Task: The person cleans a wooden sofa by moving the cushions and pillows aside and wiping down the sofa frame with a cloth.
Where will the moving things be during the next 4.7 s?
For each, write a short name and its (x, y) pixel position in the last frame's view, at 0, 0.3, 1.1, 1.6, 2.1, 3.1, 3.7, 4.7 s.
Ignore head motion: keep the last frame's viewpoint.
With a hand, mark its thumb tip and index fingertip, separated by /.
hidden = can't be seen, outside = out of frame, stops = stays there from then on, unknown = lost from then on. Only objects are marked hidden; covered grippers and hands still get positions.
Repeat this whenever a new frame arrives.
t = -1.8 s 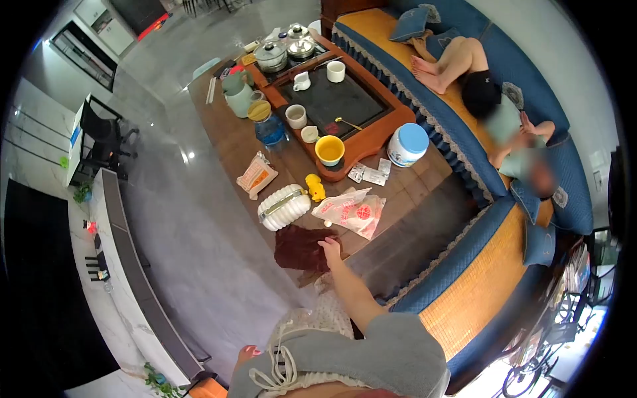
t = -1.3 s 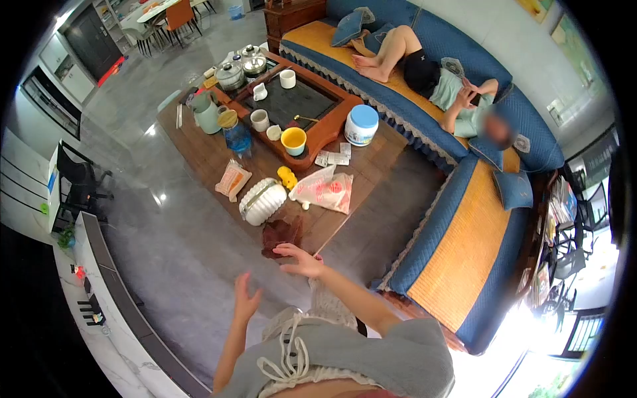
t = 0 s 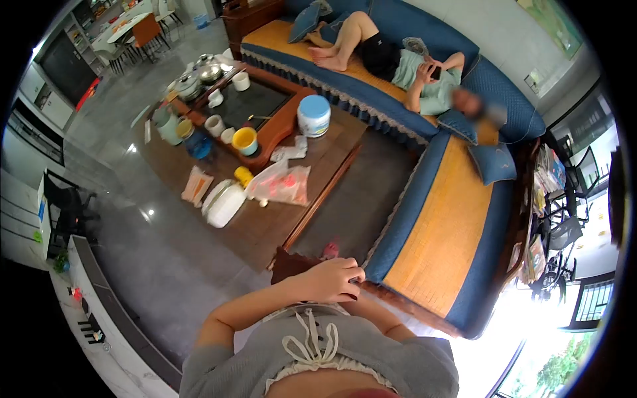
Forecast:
dark maroon cleaning cloth: (297, 266) (400, 200) (411, 53) (375, 22) (314, 0) outside outside (225, 10)
left hand: (353, 302)/(352, 296) (398, 175)/(405, 157) (378, 59)/(374, 65) (362, 55)/(361, 61) (297, 27)/(296, 31) outside outside (231, 8)/(226, 7)
right hand: (304, 286)/(295, 269) (373, 195)/(370, 177) (398, 51)/(397, 48) (365, 23)/(363, 21) (308, 1)/outside outside (262, 16)/(261, 19) (272, 12)/(272, 15)

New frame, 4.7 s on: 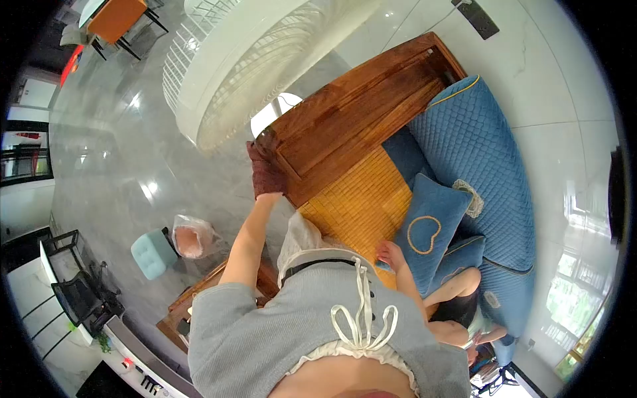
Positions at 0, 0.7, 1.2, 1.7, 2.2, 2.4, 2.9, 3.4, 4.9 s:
dark maroon cleaning cloth: (266, 171) (282, 174) (286, 166) (286, 166) (287, 167) (286, 167) (286, 168) (287, 196) (191, 309)
left hand: (283, 162)/(267, 147) (302, 173)/(291, 164) (311, 167)/(300, 159) (310, 156)/(297, 147) (310, 161)/(296, 150) (311, 159)/(295, 149) (311, 161)/(298, 152) (280, 195)/(282, 185) (198, 308)/(196, 299)
right hand: (385, 240)/(380, 242) (404, 242)/(399, 242) (398, 236)/(392, 236) (351, 152)/(350, 135) (328, 121)/(327, 110) (329, 122)/(326, 111) (337, 127)/(334, 119) (365, 178)/(364, 176) (238, 252)/(242, 252)

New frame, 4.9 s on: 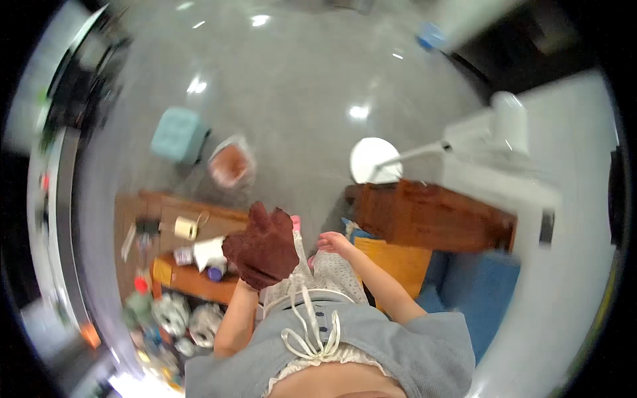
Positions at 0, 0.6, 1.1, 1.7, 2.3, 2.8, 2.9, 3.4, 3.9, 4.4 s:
dark maroon cleaning cloth: (262, 246) (381, 203) (422, 185) (446, 195) (480, 208) (498, 215) (500, 215) (510, 219) (513, 220) (517, 219)
left hand: (282, 254)/(278, 242) (380, 219)/(385, 213) (424, 181)/(425, 177) (452, 196)/(449, 181) (478, 222)/(479, 213) (495, 227)/(498, 216) (498, 228)/(501, 217) (507, 232)/(514, 220) (510, 224)/(516, 212) (523, 218)/(519, 218)
right hand: (322, 233)/(318, 234) (369, 321)/(363, 320) (366, 311)/(361, 310) (409, 293)/(403, 290) (488, 286)/(486, 282) (510, 304)/(511, 304) stops

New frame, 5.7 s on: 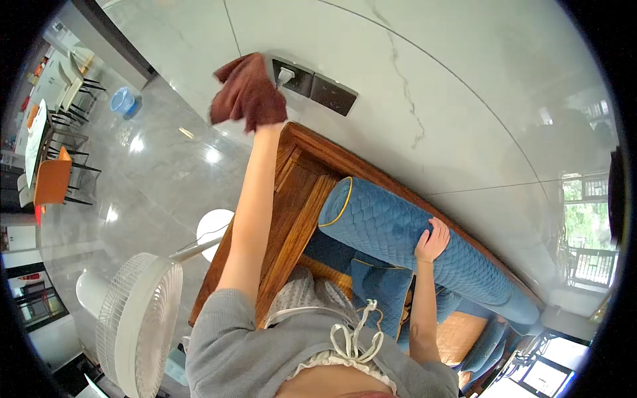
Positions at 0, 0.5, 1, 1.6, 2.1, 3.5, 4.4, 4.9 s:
dark maroon cleaning cloth: (248, 93) (267, 88) (301, 102) (345, 168) (283, 183) (347, 162) (443, 221) (447, 225)
left hand: (276, 89)/(267, 75) (285, 83)/(282, 73) (298, 91)/(292, 97) (329, 167)/(339, 171) (293, 181)/(285, 174) (365, 173)/(373, 168) (450, 230)/(448, 228) (453, 235)/(450, 231)
right hand: (427, 229)/(431, 220) (426, 229)/(432, 220) (426, 229)/(432, 220) (426, 230)/(432, 220) (426, 230)/(432, 220) (420, 233)/(428, 221) (487, 283)/(495, 276) (493, 284)/(498, 277)

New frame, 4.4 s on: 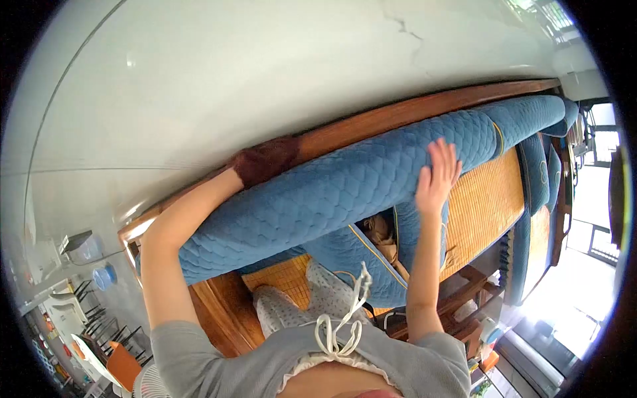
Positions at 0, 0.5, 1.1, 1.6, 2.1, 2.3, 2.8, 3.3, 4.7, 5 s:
dark maroon cleaning cloth: (265, 160) (285, 150) (286, 149) (285, 149) (290, 151) (299, 153) (349, 158) (344, 156) (431, 103) (422, 103)
blue pillow with gold heart: (356, 265) (356, 265) (364, 264) (298, 250) stops
blue pillow with gold heart: (418, 234) (418, 234) (418, 234) (418, 234) (418, 234) (418, 234) (418, 234) (418, 234) (418, 234) (484, 201)
tan garment: (380, 235) (380, 235) (380, 235) (380, 235) (385, 255) (376, 251) (370, 238) (372, 223) (385, 225) (385, 225)
left hand: (287, 156)/(287, 154) (307, 150)/(305, 146) (307, 151)/(303, 147) (302, 152)/(298, 146) (311, 152)/(305, 144) (320, 151)/(312, 144) (348, 179)/(329, 178) (332, 176)/(315, 169) (447, 108)/(441, 101) (434, 108)/(430, 101)
right hand: (418, 169)/(422, 146) (431, 160)/(436, 137) (348, 235)/(368, 217) (232, 288)/(228, 277) (383, 266)/(390, 259) (387, 269)/(406, 262) (383, 244)/(381, 245) (395, 239)/(403, 232) (471, 269)/(457, 269) (481, 255)/(473, 250)

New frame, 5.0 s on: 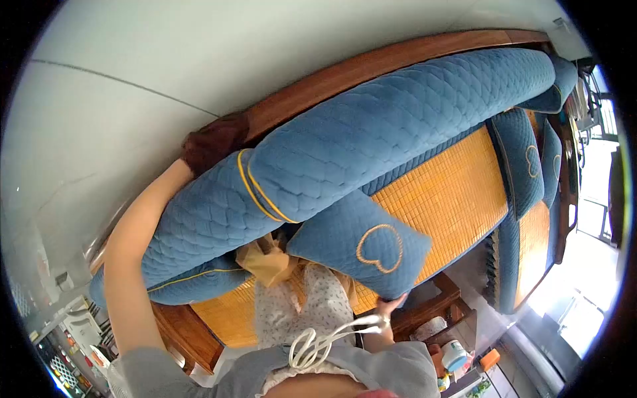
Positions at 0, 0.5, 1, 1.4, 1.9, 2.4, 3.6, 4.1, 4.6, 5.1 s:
dark maroon cleaning cloth: (215, 142) (220, 141) (337, 75) (396, 56) (396, 58) (457, 41) (471, 45) (481, 37) (498, 44) (535, 28)
blue pillow with gold heart: (362, 245) (408, 195) (397, 197) (391, 203) (389, 211) (380, 211) (354, 237) stops
left hand: (240, 137)/(237, 130) (246, 136)/(244, 129) (364, 69)/(355, 71) (415, 54)/(410, 54) (409, 54)/(405, 55) (467, 41)/(465, 43) (483, 45)/(478, 41) (490, 35)/(486, 34) (502, 44)/(504, 37) (545, 38)/(546, 40)
right hand: (408, 291)/(404, 281) (481, 172)/(482, 172) (460, 169)/(468, 179) (459, 172)/(468, 180) (457, 162)/(466, 172) (459, 162)/(465, 167) (486, 163)/(480, 164) (509, 126)/(504, 128) (518, 144)/(515, 149) (516, 144)/(513, 148)

